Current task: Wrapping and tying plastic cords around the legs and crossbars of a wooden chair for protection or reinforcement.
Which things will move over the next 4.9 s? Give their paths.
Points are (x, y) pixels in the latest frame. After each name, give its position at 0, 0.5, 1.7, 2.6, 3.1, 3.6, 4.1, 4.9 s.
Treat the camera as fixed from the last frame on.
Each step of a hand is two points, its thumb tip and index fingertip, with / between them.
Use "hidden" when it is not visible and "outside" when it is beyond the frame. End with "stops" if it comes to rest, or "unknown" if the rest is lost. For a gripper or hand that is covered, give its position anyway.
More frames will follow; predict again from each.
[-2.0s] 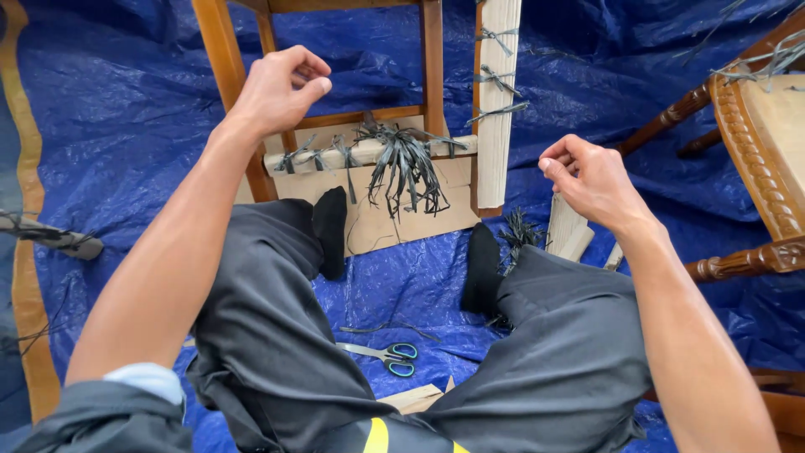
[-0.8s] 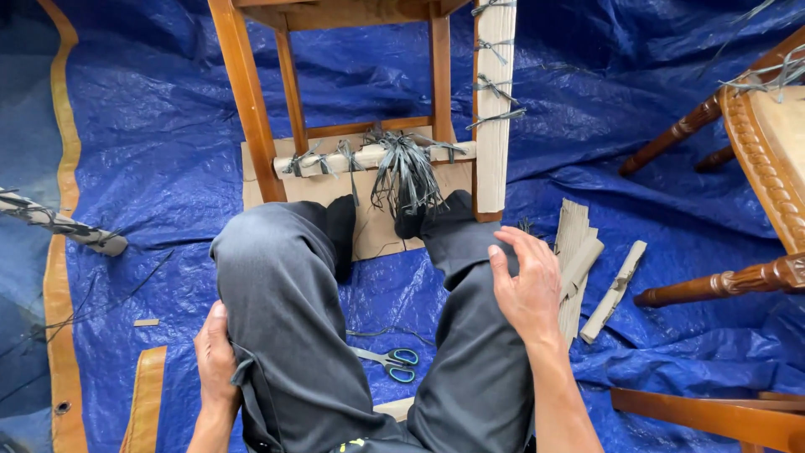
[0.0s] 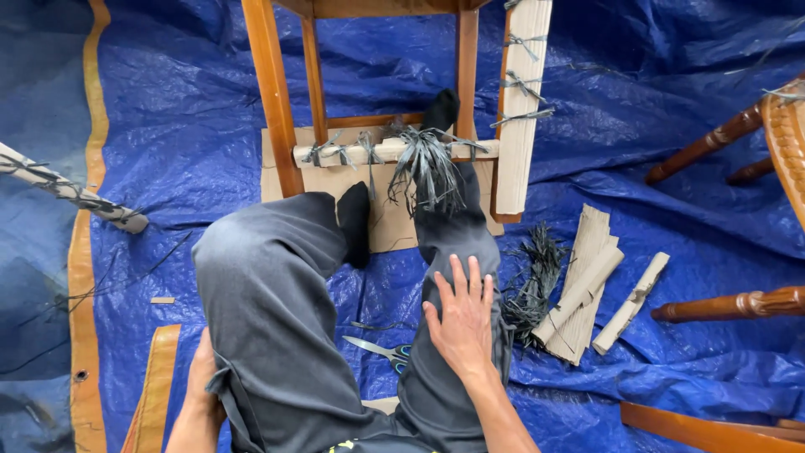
bundle of grey plastic cords: (425, 156) (425, 156) (425, 156) (407, 131) (404, 113) (394, 196) (409, 204) (453, 244)
single grey plastic cord: hidden hidden hidden hidden hidden hidden (371, 183) (375, 198)
left hand: (212, 323)/(243, 317) (243, 299)/(255, 303) (257, 251)/(266, 254) (382, 163)/(379, 162) (382, 179)/(379, 180) (380, 188)/(378, 188) (365, 179)/(376, 177) (330, 167)/(342, 166)
right hand: (427, 307)/(439, 274) (425, 299)/(433, 272) (412, 270)/(410, 267) (428, 135)/(445, 133) (414, 138)/(430, 137) (399, 217)/(407, 214) (416, 225)/(420, 223) (473, 257)/(477, 259)

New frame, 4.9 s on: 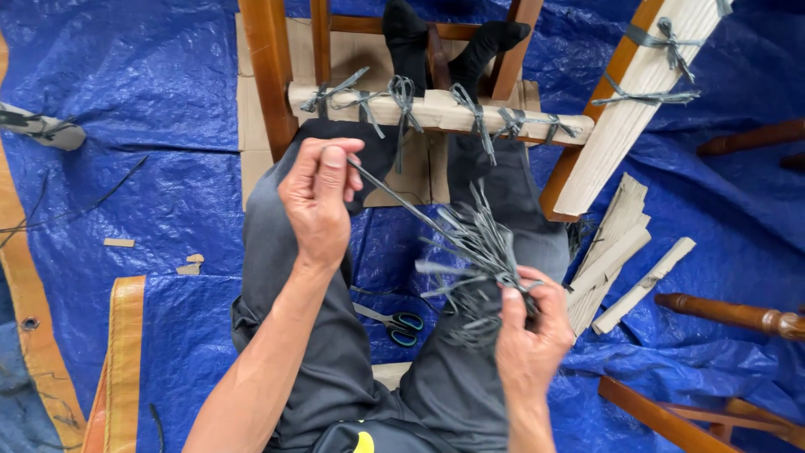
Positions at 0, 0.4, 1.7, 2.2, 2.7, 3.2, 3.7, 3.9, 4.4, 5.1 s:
bundle of grey plastic cords: (493, 271) (680, 353) (573, 277) stops
single grey plastic cord: (405, 206) (422, 222) (698, 156) (646, 103) (637, 143) (637, 159) (627, 173) (626, 138) (610, 157) (618, 147)
left hand: (344, 151)/(361, 150) (258, 142)/(282, 137) (545, 150)/(546, 148) (576, 91)/(582, 88) (550, 128)/(558, 127) (582, 186)/(582, 180) (643, 172)/(641, 162) (636, 90)/(644, 89) (603, 138)/(595, 137) (605, 136)/(603, 146)
right hand: (514, 287)/(519, 291) (687, 374)/(697, 380) (705, 174)/(686, 174) (623, 100)/(608, 92) (640, 179)/(635, 156) (633, 148)/(633, 134) (604, 166)/(606, 143) (617, 146)/(604, 141) (616, 162)/(621, 142) (627, 150)/(639, 149)

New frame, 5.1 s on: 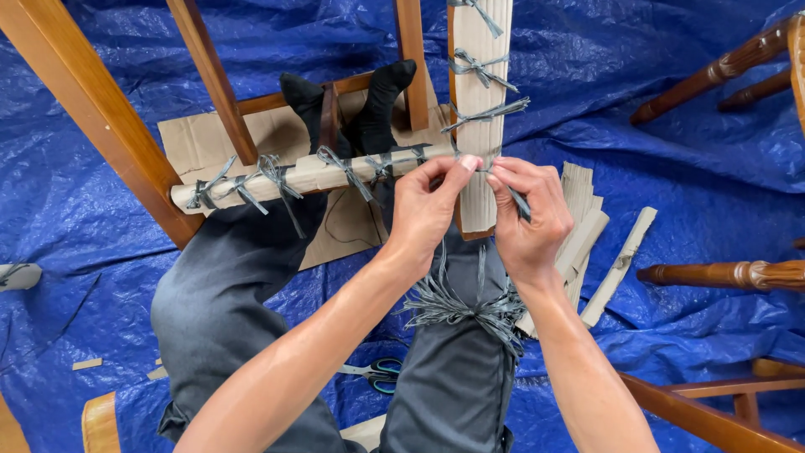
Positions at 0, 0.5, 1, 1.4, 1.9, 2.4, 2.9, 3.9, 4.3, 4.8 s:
bundle of grey plastic cords: (470, 310) (470, 310) (470, 310) (470, 310) (470, 310) (470, 310) (470, 310) (470, 310) (470, 310) (438, 368)
single grey plastic cord: (485, 171) (476, 156) (486, 158) (472, 156) (461, 160) (484, 150) (476, 162) (488, 158) (485, 164) (485, 164)
left hand: (472, 163)/(480, 170) (412, 125)/(423, 148) (472, 170)/(474, 150) (468, 166)/(461, 157) (453, 169)/(445, 164) (479, 125)/(484, 110) (465, 168)/(467, 156) (463, 152)/(458, 148) (492, 297)/(502, 272) unknown
right hand: (491, 174)/(500, 172) (506, 170)/(505, 175) (492, 163)/(498, 163) (469, 163)/(476, 156) (474, 156)/(480, 154) (472, 163)/(474, 157) (479, 169)/(478, 160) (499, 165)/(506, 165) (531, 256)/(565, 240) (452, 330)/(480, 302)

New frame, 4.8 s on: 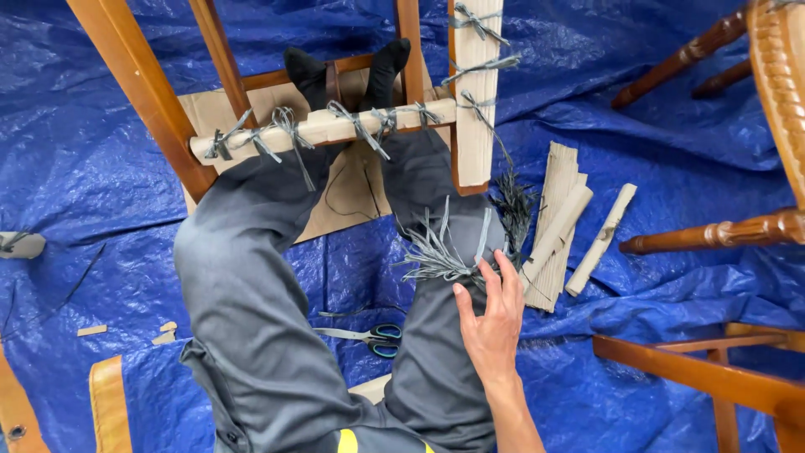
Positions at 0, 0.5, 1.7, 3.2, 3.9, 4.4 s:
bundle of grey plastic cords: (458, 267) (543, 338) (482, 287) (494, 283) (488, 286) (498, 278)
single grey plastic cord: hidden hidden (446, 264) (417, 240) (327, 245) (445, 270)
right hand: (457, 286)/(482, 260) (545, 338)/(560, 326) (480, 299)/(487, 290) (494, 297)/(502, 292) (492, 296)/(500, 294) (446, 301)/(437, 277)

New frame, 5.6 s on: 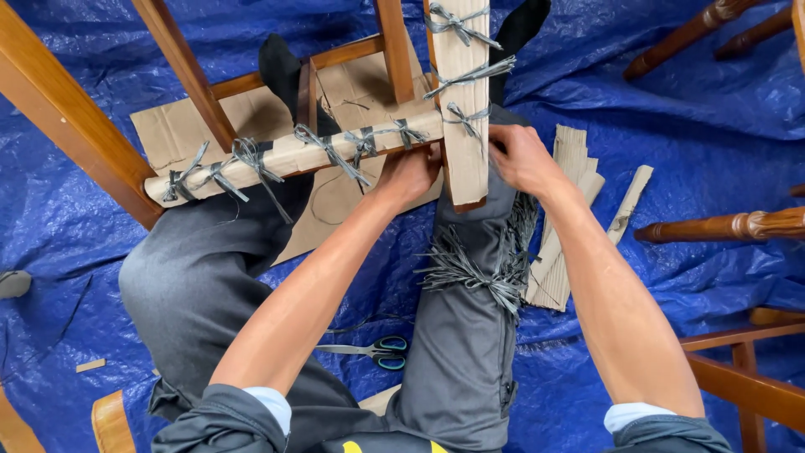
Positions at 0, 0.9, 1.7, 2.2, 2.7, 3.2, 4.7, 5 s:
single grey plastic cord: hidden (495, 166) (401, 170) (448, 148) (495, 127) (485, 152) (453, 158) (465, 153)
left hand: (436, 157)/(435, 152) (404, 181)/(412, 184) (402, 183)/(403, 186) (433, 151)/(429, 150) (386, 174)/(395, 175) (411, 207)/(409, 203) (422, 157)/(435, 158) (396, 150)/(412, 151)
right hand: (486, 145)/(477, 137) (505, 160)/(494, 154) (508, 164)/(506, 162) (464, 158)/(456, 149) (542, 146)/(532, 123) (491, 170)/(486, 161) (475, 161)/(484, 158) (508, 145)/(502, 153)

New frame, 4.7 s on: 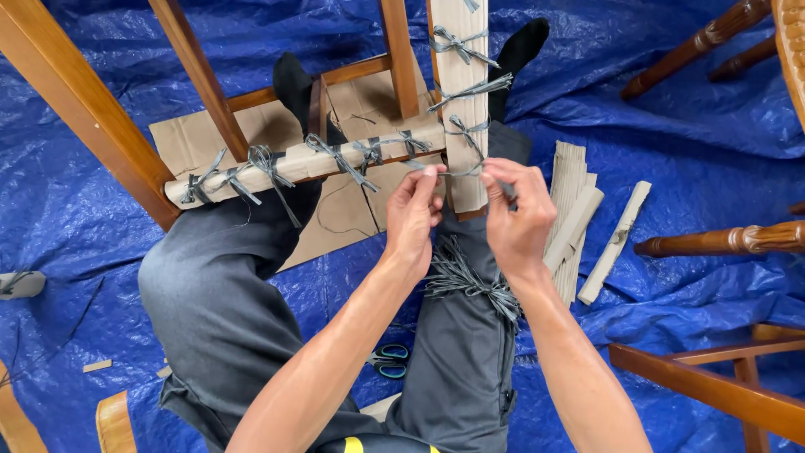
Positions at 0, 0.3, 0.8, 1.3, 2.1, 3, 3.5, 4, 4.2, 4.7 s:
single grey plastic cord: (460, 172) (471, 168) (468, 166) (447, 173) (462, 161) (457, 167) (455, 167) (455, 173) (451, 167) (477, 158)
left hand: (431, 171)/(443, 173) (406, 165)/(421, 166) (402, 161)/(414, 161) (405, 181)/(421, 185) (441, 175)/(448, 159) (453, 170)/(449, 162) (438, 187)/(431, 180) (453, 180)/(447, 175) (447, 183)/(445, 174) (424, 193)/(419, 179)
right hand: (481, 174)/(489, 172) (512, 161)/(506, 169) (481, 174)/(480, 163) (470, 164)/(466, 164) (465, 165)/(465, 163) (464, 174)/(466, 164) (465, 178)/(463, 178) (462, 175)/(463, 173) (455, 168)/(461, 164) (524, 165)/(523, 168)

